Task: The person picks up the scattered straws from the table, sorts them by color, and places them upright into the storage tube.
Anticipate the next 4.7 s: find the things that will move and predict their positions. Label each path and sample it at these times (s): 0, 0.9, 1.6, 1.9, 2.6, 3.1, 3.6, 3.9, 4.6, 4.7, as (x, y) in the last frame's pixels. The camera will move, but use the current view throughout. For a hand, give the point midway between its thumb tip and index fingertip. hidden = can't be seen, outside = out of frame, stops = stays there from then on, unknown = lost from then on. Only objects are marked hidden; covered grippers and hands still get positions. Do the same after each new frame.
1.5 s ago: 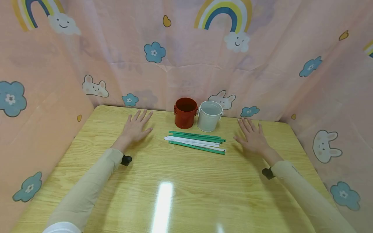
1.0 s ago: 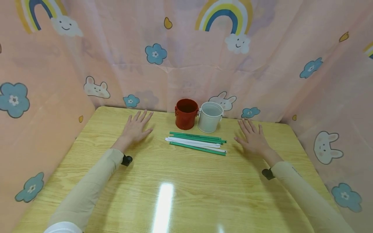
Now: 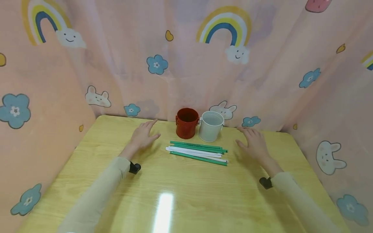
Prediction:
left hand: (164, 125) (175, 123) (180, 119) (182, 119) (186, 117) (190, 119) stops
right hand: (242, 133) (232, 130) (224, 129) (221, 133) (209, 144) (204, 154) (202, 157) stops

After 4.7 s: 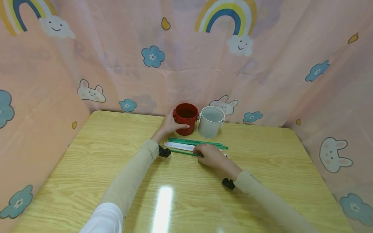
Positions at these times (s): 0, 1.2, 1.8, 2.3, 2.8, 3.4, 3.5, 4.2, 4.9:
green wrapped straw: (197, 155) (204, 152) (203, 139) (207, 125) (206, 112) (207, 96) (207, 92) (202, 95) (198, 105)
right hand: (200, 154) (210, 154) (209, 141) (211, 126) (210, 112) (211, 98) (211, 95) (207, 95) (204, 104)

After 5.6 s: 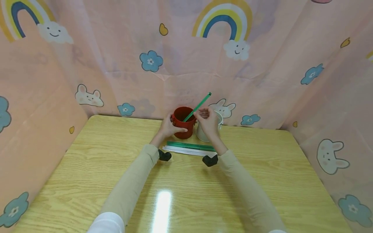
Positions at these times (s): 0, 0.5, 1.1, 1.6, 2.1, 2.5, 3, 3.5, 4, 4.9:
right hand: (202, 112) (202, 116) (200, 128) (200, 138) (199, 145) (199, 146) (200, 145) (200, 148) (200, 149) (204, 147)

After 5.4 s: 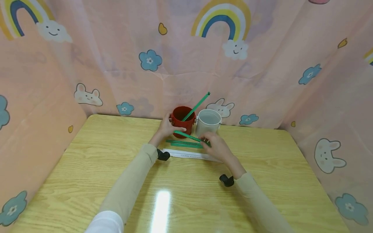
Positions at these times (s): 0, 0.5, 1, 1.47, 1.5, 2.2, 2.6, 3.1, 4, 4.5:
green wrapped straw: (200, 140) (197, 131) (199, 118) (204, 106) (204, 105) (198, 102) (195, 107) (195, 108) (194, 111) (194, 111)
right hand: (205, 141) (203, 133) (204, 121) (208, 108) (208, 107) (203, 104) (200, 107) (200, 109) (199, 113) (198, 119)

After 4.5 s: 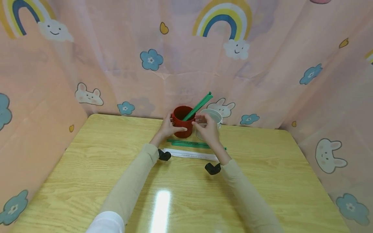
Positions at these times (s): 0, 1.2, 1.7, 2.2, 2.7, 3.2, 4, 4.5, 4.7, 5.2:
green wrapped straw: (198, 146) (198, 146) (198, 146) (198, 146) (198, 149) (199, 149) (202, 144) (202, 133) (202, 130) (201, 119)
right hand: (199, 119) (201, 135) (200, 143) (200, 144) (199, 147) (200, 148) (205, 144) (205, 133) (206, 129) (205, 117)

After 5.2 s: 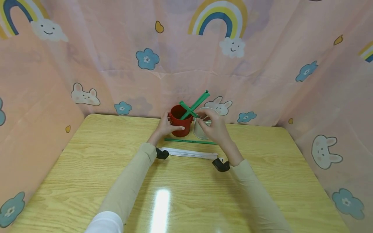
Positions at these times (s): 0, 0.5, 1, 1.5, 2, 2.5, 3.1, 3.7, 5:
green wrapped straw: (198, 117) (199, 104) (195, 104) (195, 106) (194, 108) stops
right hand: (202, 116) (204, 104) (202, 103) (202, 106) (202, 107) (204, 107) (195, 123) (193, 136) (194, 145)

